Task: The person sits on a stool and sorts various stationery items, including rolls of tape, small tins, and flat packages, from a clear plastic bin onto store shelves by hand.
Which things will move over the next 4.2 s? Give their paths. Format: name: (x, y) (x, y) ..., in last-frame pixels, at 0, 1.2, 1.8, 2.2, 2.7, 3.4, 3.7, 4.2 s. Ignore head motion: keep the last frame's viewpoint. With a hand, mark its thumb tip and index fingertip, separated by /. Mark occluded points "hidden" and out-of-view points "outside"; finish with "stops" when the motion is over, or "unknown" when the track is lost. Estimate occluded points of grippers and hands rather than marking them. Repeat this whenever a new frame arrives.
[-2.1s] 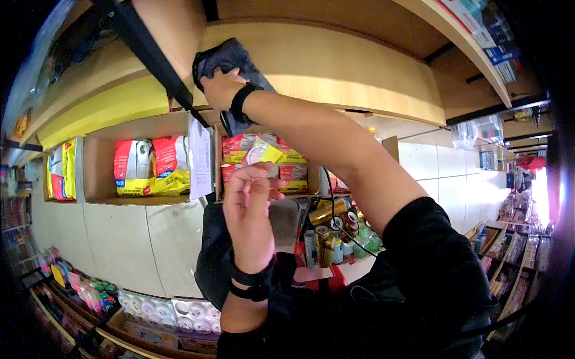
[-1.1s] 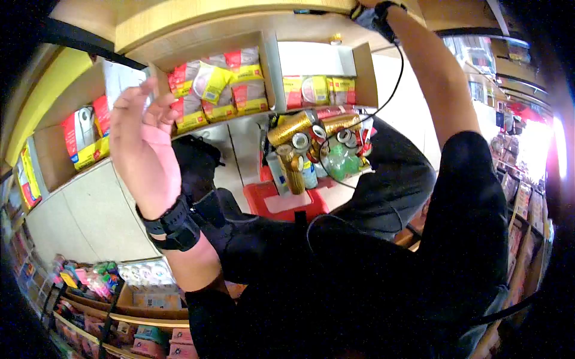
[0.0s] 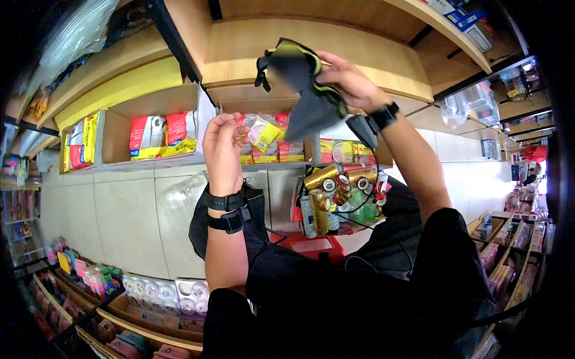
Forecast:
dark grey cloth with yellow trim: (301, 88) (475, 166) (453, 160) (452, 161) (448, 162) (440, 164) stops
gold tape roll: (361, 110) (361, 110) (361, 110) (369, 113) (381, 118) (364, 194) (365, 212) (363, 193)
left hand: (229, 118)/(232, 115) (318, 135)/(319, 134) (373, 123)/(371, 120) (363, 118)/(364, 115) (384, 121)/(388, 109) (366, 199)/(370, 183) (366, 216)/(375, 200) (366, 201)/(370, 191)
right hand: (320, 78)/(305, 55) (489, 170)/(496, 163) (466, 164)/(469, 157) (466, 165)/(467, 157) (466, 160)/(470, 151) (457, 165)/(461, 151) stops

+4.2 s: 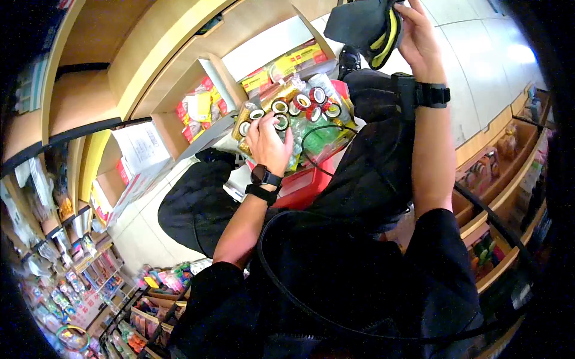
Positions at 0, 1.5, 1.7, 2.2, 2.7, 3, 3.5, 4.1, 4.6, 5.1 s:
dark grey cloth with yellow trim: (366, 27) outside (294, 38) (312, 42) (316, 38) stops
left hand: (288, 129)/(277, 118) (140, 187)/(138, 184) (140, 186)/(138, 183) (139, 189)/(137, 185) (113, 298)/(107, 288) (137, 316)/(135, 309) (200, 249)/(205, 245) (219, 214)/(224, 211) (226, 204)/(231, 202) (237, 198)/(241, 197)
right hand: (397, 6)/outside (321, 3)/outside (309, 36)/(292, 35) (326, 41)/(313, 39) (331, 18)/(326, 13) (357, 31)/(350, 24) unknown

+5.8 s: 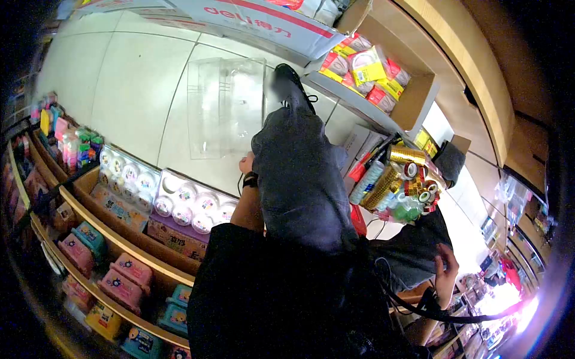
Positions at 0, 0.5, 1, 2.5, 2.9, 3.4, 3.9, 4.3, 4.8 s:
clear plastic divided organizer: (226, 108) (211, 111) (167, 139) (494, 190) (473, 152) (465, 152) (467, 148) (461, 143) (463, 144)
left hand: (249, 148)/(252, 150) (219, 159)/(225, 156) (169, 190)/(177, 191) (435, 142)/(431, 141) (400, 107)/(397, 108) (389, 106)/(387, 105) (400, 104)/(396, 104) (398, 100)/(393, 95) (413, 99)/(404, 96)
right hand: (438, 256)/(441, 246) (433, 260)/(438, 249) (431, 264)/(437, 254) (490, 198)/(486, 189) (464, 172)/(462, 168) (462, 172)/(459, 167) (464, 168)/(459, 161) (459, 169)/(455, 161) (462, 166)/(458, 159)

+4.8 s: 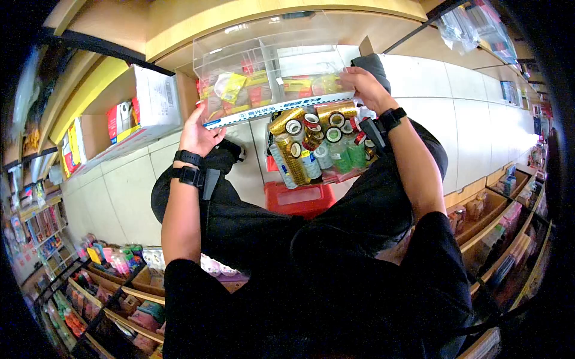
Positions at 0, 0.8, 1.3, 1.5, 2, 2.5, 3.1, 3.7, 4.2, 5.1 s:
gold tape roll: (333, 135) (333, 135) (333, 135) (333, 135) (331, 135) (334, 122) (335, 121) (335, 126) (347, 117) (364, 103)
right hand: (341, 71)/(338, 70) (361, 115)/(360, 96) (355, 112)/(353, 96) (357, 111)/(354, 97) (337, 134)/(334, 121) (340, 120)/(341, 113) (336, 119)/(332, 108) (336, 125)/(329, 114) (340, 125)/(339, 123) (365, 101)/(362, 94)

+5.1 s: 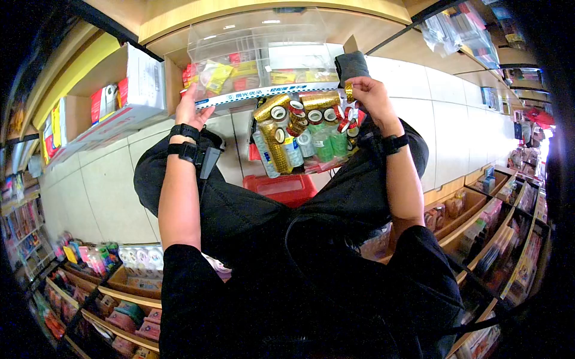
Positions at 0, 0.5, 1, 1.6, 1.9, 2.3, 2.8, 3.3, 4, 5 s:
red tape roll: (330, 114) (330, 114) (318, 110) (303, 106) (296, 104) (273, 109) (273, 112) (304, 23) stops
right hand: (350, 88)/(347, 82) (350, 88)/(349, 83) (323, 111)/(326, 105) (306, 105)/(307, 104) (303, 107)/(302, 106) (283, 114)/(283, 112) (281, 116)/(282, 114) (302, 32)/(307, 27) (310, 27)/(311, 25) (349, 131)/(363, 118)

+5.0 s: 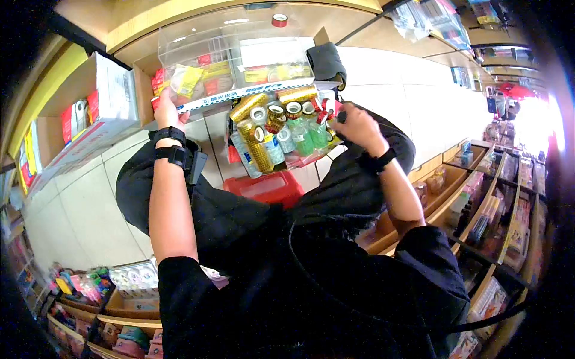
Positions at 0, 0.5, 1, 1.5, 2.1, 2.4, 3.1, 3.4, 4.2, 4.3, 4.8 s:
clear plastic divided organizer: (235, 58) (236, 57) (233, 57) (232, 56) (230, 56) (229, 56) (219, 56) (220, 55) (228, 59) stops
red tape roll: (323, 116) (322, 117) (319, 104) (317, 104) (324, 94) (297, 18) (275, 22) stops
right hand: (328, 122)/(340, 108) (320, 124)/(333, 109) (328, 110)/(324, 94) (321, 112)/(322, 98) (326, 102)/(326, 97) (301, 26)/(301, 17) (282, 29)/(288, 24) (278, 30)/(288, 24) (342, 76)/(343, 76) (340, 102)/(339, 95) (333, 115)/(331, 111)

